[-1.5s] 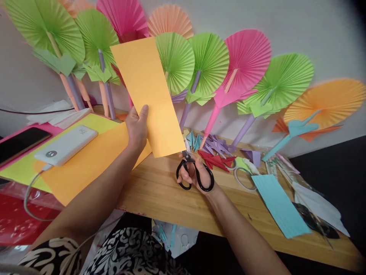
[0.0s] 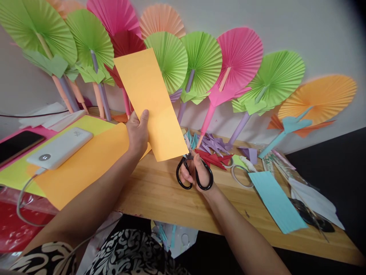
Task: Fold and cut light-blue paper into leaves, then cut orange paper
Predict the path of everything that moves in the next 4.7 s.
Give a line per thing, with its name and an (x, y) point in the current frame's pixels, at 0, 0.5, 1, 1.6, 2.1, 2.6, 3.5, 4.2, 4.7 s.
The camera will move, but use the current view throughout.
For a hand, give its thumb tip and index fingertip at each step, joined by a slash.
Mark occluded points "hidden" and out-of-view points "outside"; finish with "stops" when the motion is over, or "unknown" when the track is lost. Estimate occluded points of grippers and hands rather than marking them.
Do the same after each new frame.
folded orange paper: (152, 104) (152, 103) (151, 103) (151, 103) (155, 105) (157, 106) stops
left hand: (148, 109)/(148, 107) (148, 109)/(149, 107) (147, 109)/(148, 107) (147, 109)/(147, 107) (151, 111)/(152, 108) (154, 113)/(154, 110) stops
right hand: (198, 153)/(177, 152) (197, 153)/(176, 150) (197, 154)/(177, 149) (196, 154)/(176, 150) (200, 152)/(180, 166) (198, 152)/(177, 160) (199, 151)/(178, 147) (199, 152)/(176, 152) (199, 152)/(176, 153)

